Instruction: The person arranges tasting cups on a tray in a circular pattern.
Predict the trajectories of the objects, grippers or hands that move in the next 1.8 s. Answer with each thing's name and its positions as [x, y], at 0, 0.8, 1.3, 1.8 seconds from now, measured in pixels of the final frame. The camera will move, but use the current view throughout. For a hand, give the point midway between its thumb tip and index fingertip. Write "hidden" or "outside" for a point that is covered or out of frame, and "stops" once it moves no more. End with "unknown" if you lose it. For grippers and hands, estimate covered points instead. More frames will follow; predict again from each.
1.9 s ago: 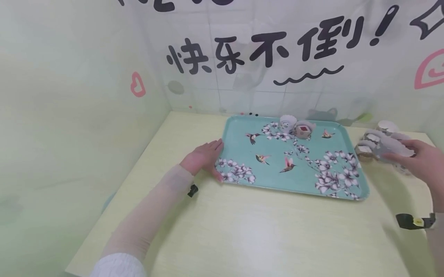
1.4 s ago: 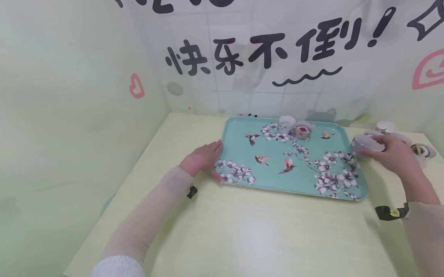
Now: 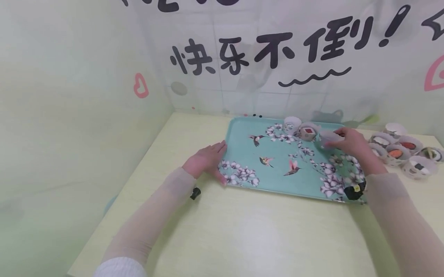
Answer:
right hand: [323, 138] [321, 138] [333, 135] [352, 135]

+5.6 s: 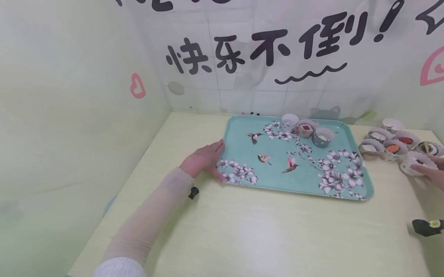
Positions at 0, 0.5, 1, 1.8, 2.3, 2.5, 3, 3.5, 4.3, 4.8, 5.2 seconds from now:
white tasting cup with black-banded piece: hidden hidden [414, 163] [367, 151] [341, 150] [338, 151] [331, 151] [329, 151] stops

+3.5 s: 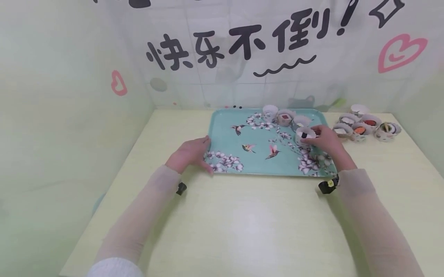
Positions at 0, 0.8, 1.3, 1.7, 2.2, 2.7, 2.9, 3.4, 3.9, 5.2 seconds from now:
right hand: [301, 134] [319, 132] [339, 134] [354, 135] [367, 135] [367, 136] [366, 136] [363, 136] [360, 135] [365, 131]

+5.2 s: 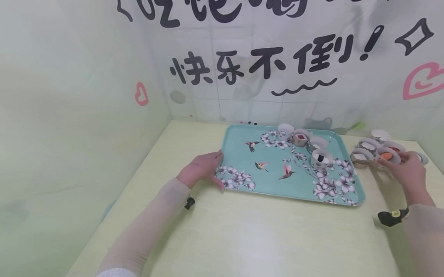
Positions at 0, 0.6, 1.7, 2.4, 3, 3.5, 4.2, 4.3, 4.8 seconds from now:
tasting cup with orange piece: [386, 158] [391, 158] [378, 160] [353, 161] [341, 164] [332, 166] [322, 169] [321, 169] [318, 172]
right hand: [387, 156] [391, 156] [373, 157] [346, 160] [335, 162] [325, 164] [316, 166] [315, 167] [312, 170]

